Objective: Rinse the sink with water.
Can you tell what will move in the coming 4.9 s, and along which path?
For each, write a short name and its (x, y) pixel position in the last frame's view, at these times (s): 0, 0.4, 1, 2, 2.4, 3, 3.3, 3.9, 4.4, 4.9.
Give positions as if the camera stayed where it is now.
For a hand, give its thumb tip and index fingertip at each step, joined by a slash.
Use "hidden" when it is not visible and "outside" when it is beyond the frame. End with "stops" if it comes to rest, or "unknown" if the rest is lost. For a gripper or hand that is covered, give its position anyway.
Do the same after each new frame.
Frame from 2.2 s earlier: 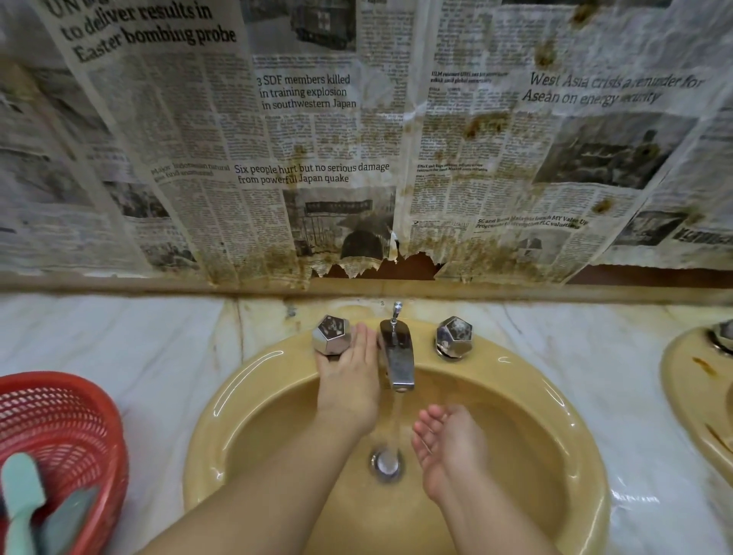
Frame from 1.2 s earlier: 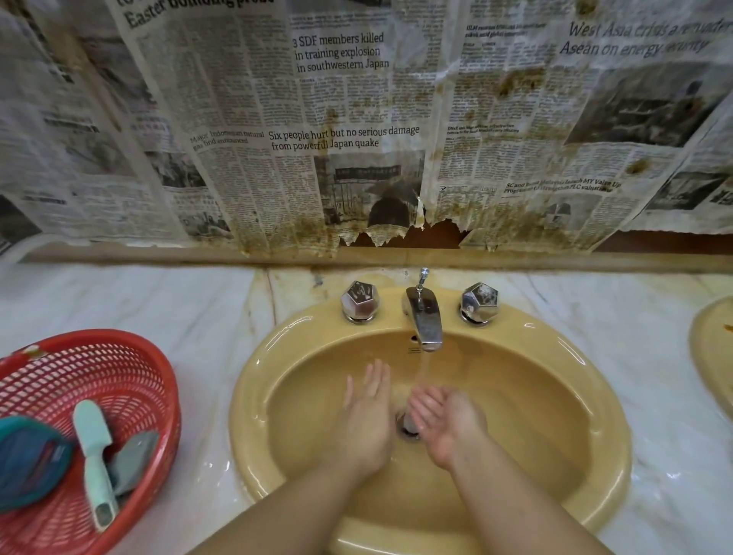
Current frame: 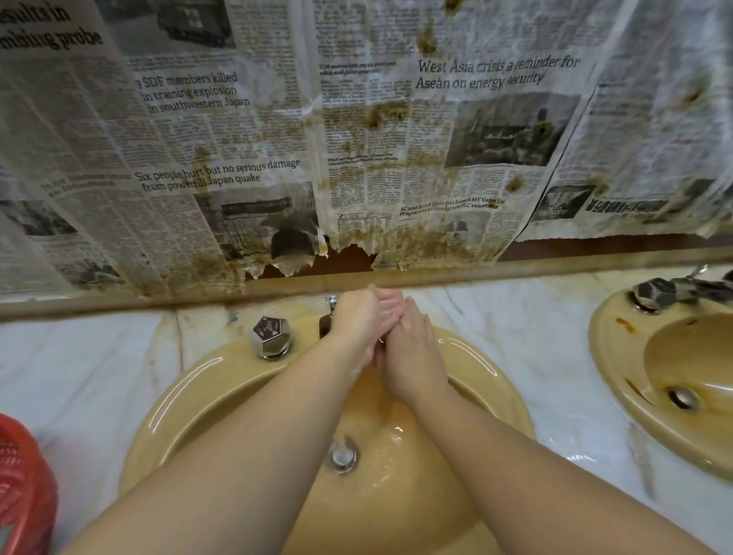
left hand: (381, 292)/(406, 297) (302, 373)/(318, 370) (286, 355)/(294, 344) (312, 405)/(320, 402) (371, 279)/(392, 283) (318, 391)/(335, 390) (311, 403)/(319, 397) (281, 333)/(304, 335) (309, 393)/(319, 385) (353, 298)/(374, 299)
right hand: (381, 340)/(391, 295) (370, 349)/(385, 301) (352, 388)/(356, 330) (393, 409)/(391, 374) (374, 365)/(420, 309) (373, 404)/(405, 339) (367, 405)/(378, 353) (354, 387)/(360, 330) (374, 374)/(366, 350) (374, 375)/(383, 322)

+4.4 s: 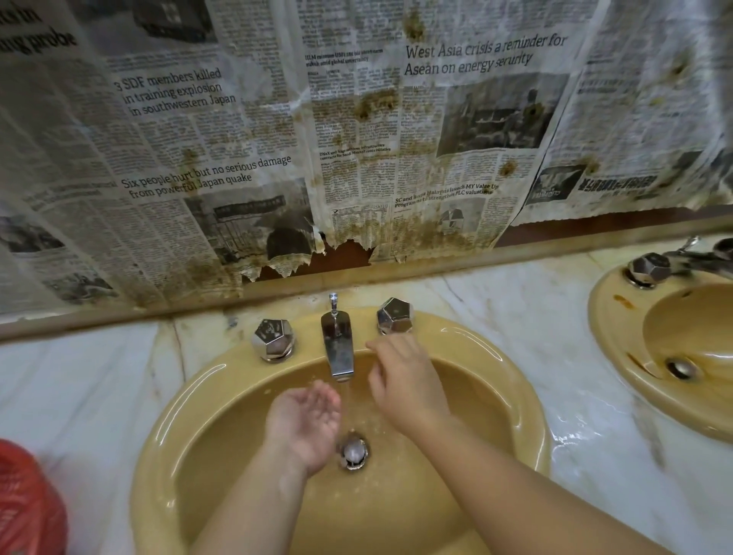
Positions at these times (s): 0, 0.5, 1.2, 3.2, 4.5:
left hand: (316, 393)/(326, 384) (355, 293)/(376, 293) (294, 387)/(298, 381) (297, 380)/(271, 316) (296, 439)/(301, 388)
right hand: (381, 369)/(370, 345) (380, 370)/(385, 316) (388, 378)/(435, 327) (311, 408)/(296, 421) (338, 418)/(322, 422)

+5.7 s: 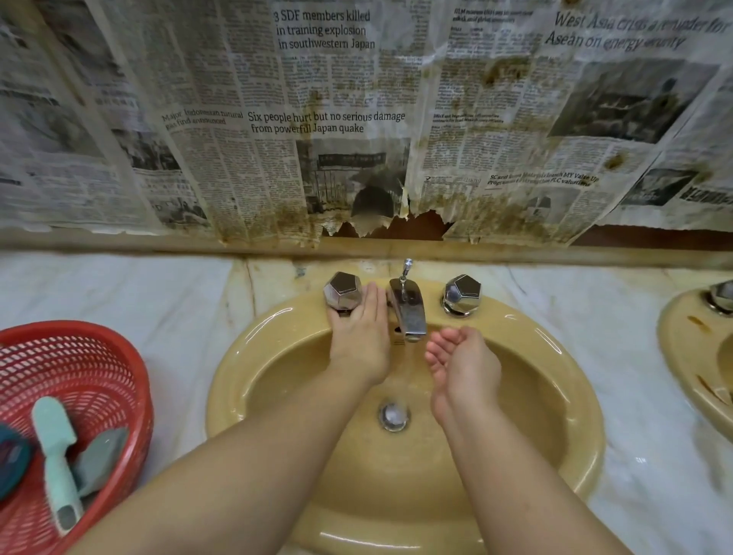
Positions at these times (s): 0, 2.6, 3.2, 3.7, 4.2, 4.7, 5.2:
left hand: (371, 343)/(372, 284) (381, 358)/(401, 364) (388, 284)/(406, 278) (377, 337)/(392, 341) (394, 368)/(400, 366) (410, 332)/(411, 302) (418, 346)/(411, 304)
right hand: (456, 334)/(440, 335) (456, 358)/(441, 363) (431, 350)/(429, 306) (429, 343)/(428, 283) (440, 346)/(438, 342) (465, 302)/(460, 280) (458, 290)/(472, 281)

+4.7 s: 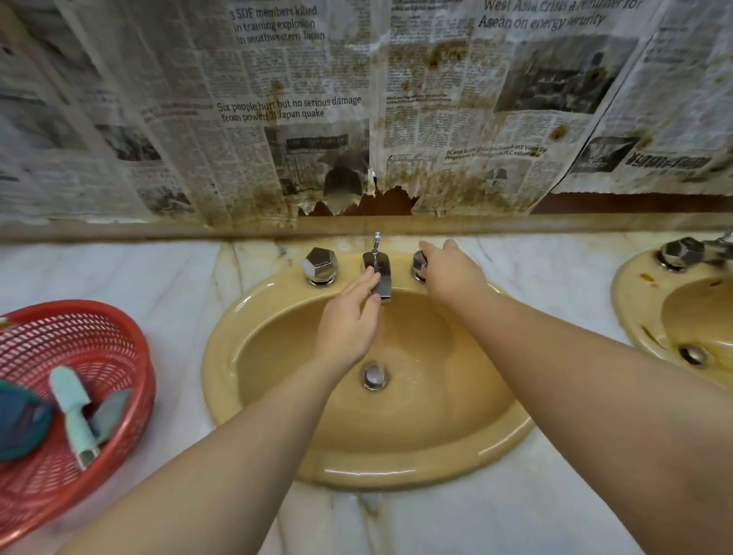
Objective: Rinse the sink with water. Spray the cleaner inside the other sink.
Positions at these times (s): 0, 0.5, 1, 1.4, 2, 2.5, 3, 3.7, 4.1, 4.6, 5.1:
red plastic basket: (63, 403) (63, 403) (63, 403) (63, 403) (12, 422) (124, 388) (400, 451) (671, 494) (703, 507) (689, 507) (689, 507)
teal spray bottle with white trigger: (21, 419) (21, 419) (21, 419) (21, 419) outside (78, 351) (336, 390) (603, 421) (643, 436) (654, 435) (690, 413)
left hand: (375, 295)/(378, 270) (384, 308)/(378, 271) (297, 371)/(290, 329) (121, 503)/(117, 473) outside (4, 479)/(14, 446) (302, 540)/(313, 514) (578, 543)/(583, 513) (630, 548)/(617, 515) (713, 492)/(652, 418) outside
right hand: (430, 269)/(426, 250) (425, 259)/(438, 250) (355, 254)/(378, 248) (151, 371)/(176, 348) (136, 370)/(107, 368) (239, 355)/(217, 338) (518, 431)/(496, 416) outside outside outside outside

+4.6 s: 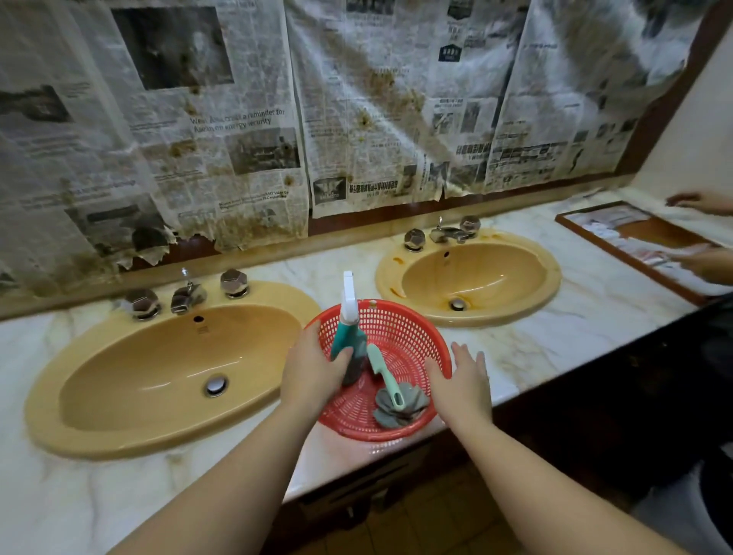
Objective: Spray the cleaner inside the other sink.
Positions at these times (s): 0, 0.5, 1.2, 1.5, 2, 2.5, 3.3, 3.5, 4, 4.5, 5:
teal spray bottle with white trigger: (348, 336) (363, 313) (530, 291) (540, 306) (523, 289) (521, 284) (552, 275) (546, 286) (532, 290) (559, 305) (578, 328)
left hand: (352, 347)/(324, 320) (373, 327)/(363, 322) (537, 303)/(522, 294) (491, 320)/(460, 305) (490, 331)/(429, 313) (499, 329)/(432, 312) (491, 331)/(429, 317) (486, 329)/(429, 315) (477, 331)/(428, 317) (473, 335)/(428, 318) (471, 337)/(429, 318)
right hand: (429, 356)/(449, 343) (407, 337)/(409, 321) (509, 269)/(517, 269) (511, 272)/(510, 267) (497, 258)/(492, 255) (500, 248)/(496, 249) (540, 240)/(537, 243) (519, 251)/(513, 251) (503, 264)/(501, 264) (521, 282)/(508, 287) (536, 307)/(528, 313)

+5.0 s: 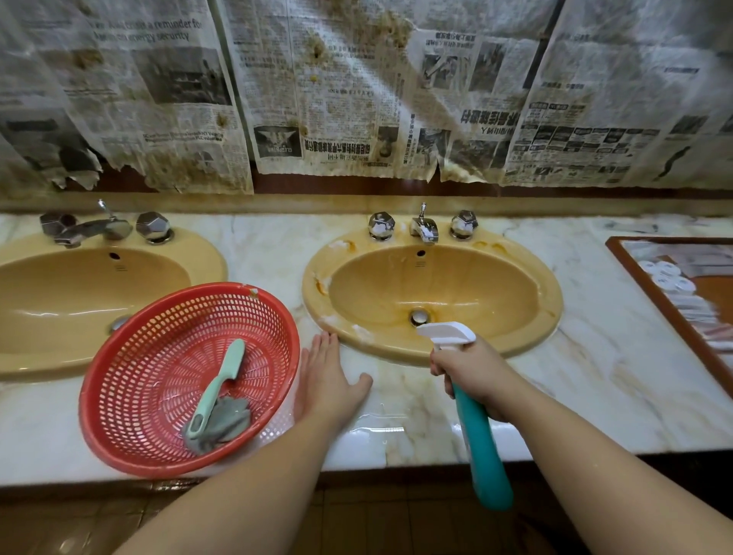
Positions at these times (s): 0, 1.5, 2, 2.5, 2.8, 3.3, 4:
teal spray bottle with white trigger: (474, 421) (583, 383) (546, 348) (547, 348) (535, 352) (480, 366) (564, 389)
right hand: (438, 366)/(436, 368) (591, 316)/(588, 312) (551, 289)/(549, 290) (559, 287)/(554, 284) (532, 295)/(531, 293) (453, 315)/(450, 315) (537, 334)/(530, 337)

